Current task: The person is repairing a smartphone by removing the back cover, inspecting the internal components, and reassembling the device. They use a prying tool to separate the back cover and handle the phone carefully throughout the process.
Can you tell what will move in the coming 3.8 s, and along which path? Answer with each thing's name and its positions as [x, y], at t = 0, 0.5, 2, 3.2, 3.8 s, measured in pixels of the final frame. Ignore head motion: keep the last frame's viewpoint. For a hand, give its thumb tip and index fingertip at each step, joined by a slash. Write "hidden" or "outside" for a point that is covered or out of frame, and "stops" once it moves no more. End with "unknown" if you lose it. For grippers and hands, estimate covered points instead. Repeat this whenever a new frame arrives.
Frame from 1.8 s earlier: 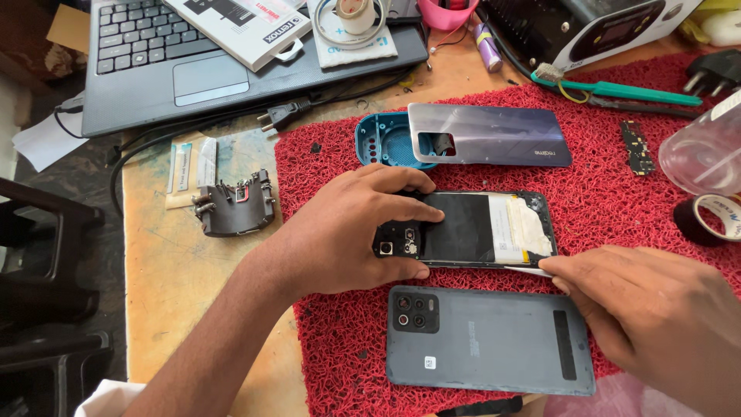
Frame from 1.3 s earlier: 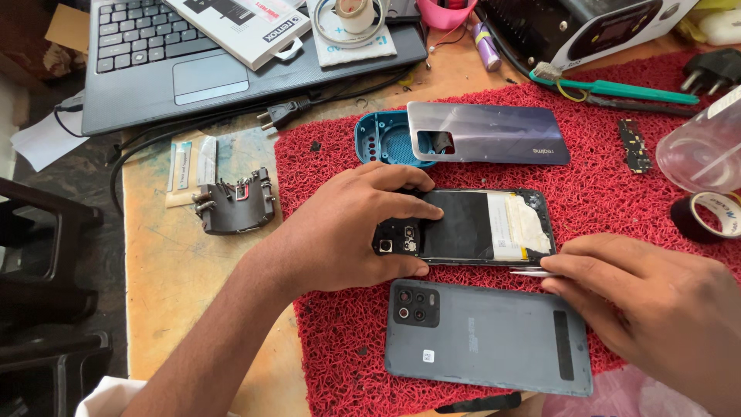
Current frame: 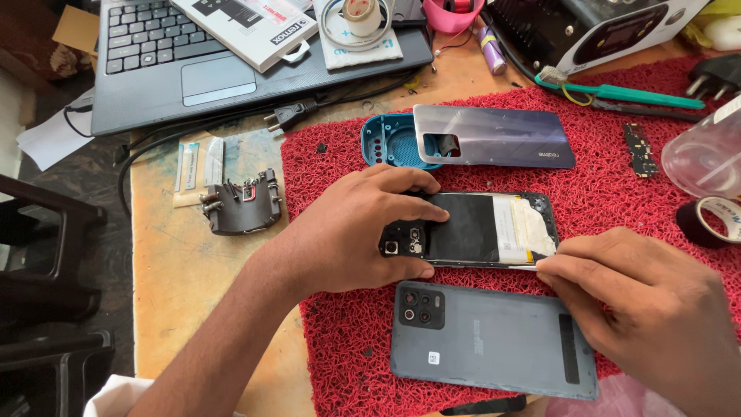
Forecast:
opened black smartphone with exposed battery: [467, 229] [467, 230] [467, 228] [504, 235] [499, 236]
thin metal tweezers: [533, 268] [531, 267] [529, 267] [589, 254] [580, 270]
left hand: [426, 278]/[444, 219] [425, 277]/[444, 218] [425, 277]/[444, 216] [481, 289]/[456, 244] [490, 288]/[467, 228]
right hand: [545, 283]/[550, 264] [548, 286]/[548, 265] [548, 287]/[546, 265] [581, 270]/[584, 245] [571, 286]/[577, 262]

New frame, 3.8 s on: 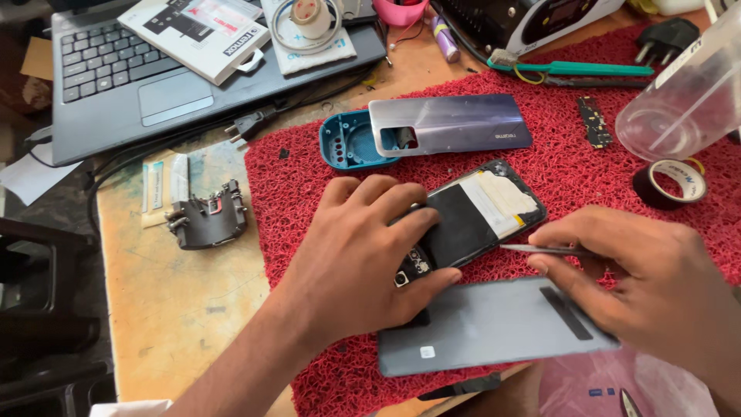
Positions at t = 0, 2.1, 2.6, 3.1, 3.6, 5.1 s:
opened black smartphone with exposed battery: [459, 227] hidden hidden [445, 246] [447, 253] [449, 232]
thin metal tweezers: [544, 250] hidden hidden hidden [509, 266] [494, 253]

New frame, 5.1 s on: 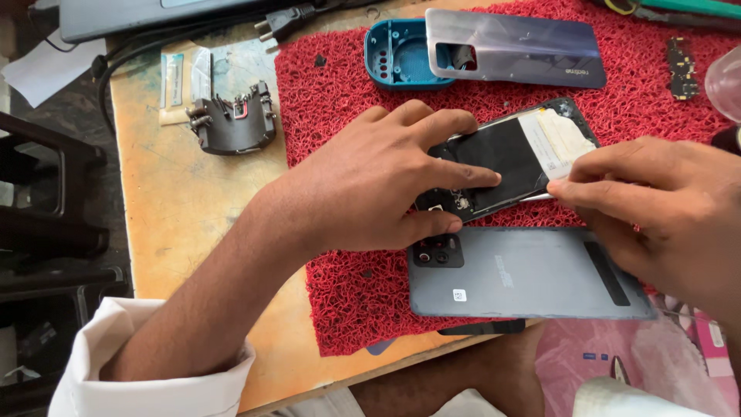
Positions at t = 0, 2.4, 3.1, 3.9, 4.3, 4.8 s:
opened black smartphone with exposed battery: [504, 162] [501, 172] [505, 198] [509, 183] [505, 179] [504, 180]
thin metal tweezers: [545, 196] hidden [517, 235] [622, 189] [612, 188] [616, 184]
left hand: [450, 234]/[495, 183] [421, 213]/[489, 212] [446, 278]/[497, 219] [447, 262]/[498, 203] [446, 255]/[493, 198] [446, 257]/[494, 197]
right hand: [582, 211]/[557, 185] [538, 203]/[518, 191] [547, 249]/[532, 226] [656, 208]/[638, 178] [653, 203]/[632, 179] [652, 200]/[636, 176]

